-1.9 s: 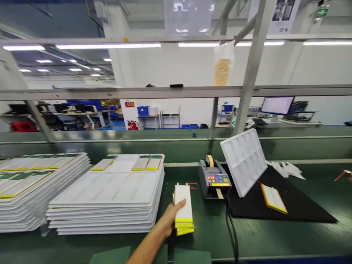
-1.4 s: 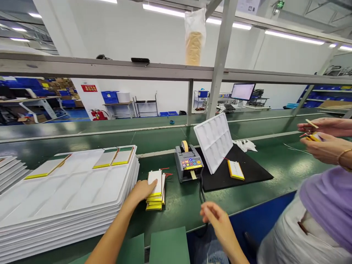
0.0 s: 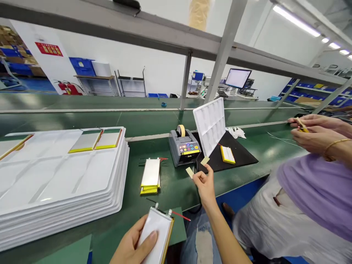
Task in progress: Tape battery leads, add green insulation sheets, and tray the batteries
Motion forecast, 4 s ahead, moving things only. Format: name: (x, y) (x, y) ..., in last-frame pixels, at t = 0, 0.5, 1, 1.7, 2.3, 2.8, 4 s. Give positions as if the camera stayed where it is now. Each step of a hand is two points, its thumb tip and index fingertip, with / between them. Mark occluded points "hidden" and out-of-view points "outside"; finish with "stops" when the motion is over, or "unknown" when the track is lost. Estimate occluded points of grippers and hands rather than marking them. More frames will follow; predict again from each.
silver battery pair with yellow edges: (155, 238) outside outside outside outside outside (168, 263)
piece of beige tape: (205, 161) (174, 188) (171, 190) (172, 191) (171, 194) (169, 194) (174, 196)
piece of beige tape: (190, 172) (181, 230) (181, 231) (183, 231) (184, 234) (182, 231) (175, 244)
left hand: (159, 228)/(161, 213) outside/(178, 235) outside/(178, 237) outside/(178, 238) outside/(176, 238) outside/(177, 239) outside/(172, 239)
right hand: (194, 172)/(203, 163) (180, 231)/(176, 194) (180, 236)/(173, 196) (182, 236)/(175, 196) (183, 239)/(174, 200) (179, 240)/(173, 198) (176, 245)/(177, 204)

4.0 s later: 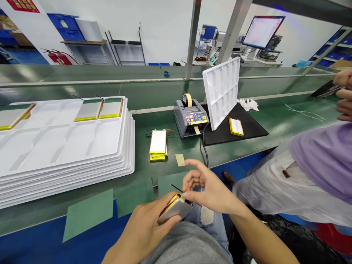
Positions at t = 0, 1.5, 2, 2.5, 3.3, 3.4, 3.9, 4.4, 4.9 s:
silver battery pair with yellow edges: (175, 210) (160, 224) (160, 230) (159, 211) (164, 209) (165, 209) (170, 213) (172, 204) (207, 226)
piece of beige tape: (180, 160) (192, 180) (192, 203) (183, 189) (181, 194) (181, 194) (186, 200) (187, 191) hidden
piece of beige tape: (182, 197) (167, 189) (173, 196) (165, 189) (169, 197) (170, 197) (176, 206) (173, 190) (195, 200)
left hand: (176, 216)/(179, 194) (169, 209)/(168, 189) (171, 219)/(174, 196) (164, 208)/(162, 189) (166, 212)/(164, 194) (167, 213)/(165, 193) (170, 219)/(170, 200) (174, 203)/(167, 188) (207, 214)/(202, 204)
right hand: (183, 198)/(182, 167) (190, 183)/(195, 179) (189, 211)/(197, 200) (183, 197)/(183, 172) (183, 194)/(186, 194) (184, 193)/(187, 195) (184, 206)/(188, 198) (184, 201)/(186, 193) (208, 199)/(204, 201)

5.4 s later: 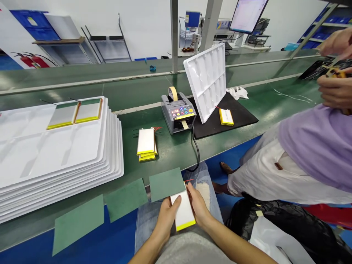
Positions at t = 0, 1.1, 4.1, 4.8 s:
silver battery pair with yellow edges: (182, 208) (180, 217) outside outside
silver battery pair with yellow edges: (146, 142) (146, 142) (146, 142) (137, 144)
green insulation sheet: (167, 184) (180, 190) (7, 115) (7, 115)
left hand: (183, 195)/(181, 191) (177, 201)/(180, 193) (132, 139)/(133, 132) (144, 146)/(127, 135)
right hand: (187, 182)/(178, 187) (191, 197)/(185, 185) (189, 161)/(193, 167) (184, 125)/(185, 131)

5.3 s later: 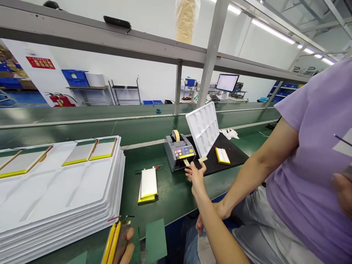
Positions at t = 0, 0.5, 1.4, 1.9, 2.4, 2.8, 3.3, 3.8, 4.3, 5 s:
silver battery pair with yellow edges: (140, 214) outside outside outside outside outside outside outside outside outside
piece of beige tape: (203, 159) (192, 170) (158, 214) (171, 208) (170, 206) (163, 210) (178, 247) outside (171, 249) (169, 261)
piece of beige tape: (186, 163) (181, 192) (174, 259) (165, 254) (167, 262) outside (159, 257) outside (156, 257) outside
right hand: (192, 162)/(198, 162) (185, 193)/(191, 176) outside/(160, 222) (169, 256)/(171, 217) (169, 260)/(171, 217) outside/(165, 221) (180, 249)/(187, 243) outside (173, 257)/(174, 249) (174, 261)/(177, 263)

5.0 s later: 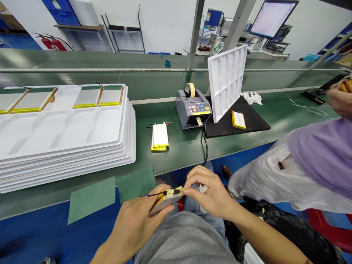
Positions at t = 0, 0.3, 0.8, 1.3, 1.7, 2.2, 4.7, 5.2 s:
silver battery pair with yellow edges: (166, 201) (172, 208) (175, 207) (154, 206) (151, 208) (149, 215) (52, 99) (60, 98)
green insulation sheet: (136, 184) (136, 184) (136, 184) (136, 184) (136, 184) (143, 188) (59, 89) (66, 89)
piece of beige tape: (180, 190) (186, 200) (184, 187) hidden hidden hidden hidden hidden
piece of beige tape: (169, 193) (177, 205) (171, 184) hidden hidden hidden hidden hidden
left hand: (169, 207)/(167, 193) (171, 215)/(175, 199) (181, 199)/(173, 188) (156, 194)/(153, 193) (153, 195)/(149, 195) (144, 197)/(146, 203) (56, 85)/(41, 80) (169, 141)/(159, 131)
right hand: (184, 191)/(187, 193) (185, 209)/(189, 200) (182, 196)/(183, 189) (157, 189)/(153, 186) (154, 190)/(151, 186) (149, 198)/(152, 192) unknown

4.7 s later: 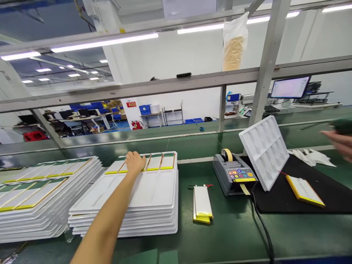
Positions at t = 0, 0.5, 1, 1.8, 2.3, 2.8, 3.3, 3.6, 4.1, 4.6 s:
silver battery pair with yellow edges: (202, 202) (204, 197) (201, 198) outside outside outside outside outside outside outside
piece of beige tape: (245, 189) (250, 194) (255, 198) (239, 221) (225, 240) (220, 235) (233, 236) (233, 243) (225, 245) (232, 216)
left hand: (146, 155)/(141, 153) (216, 207)/(205, 193) (211, 200)/(202, 184) outside outside outside outside outside outside outside

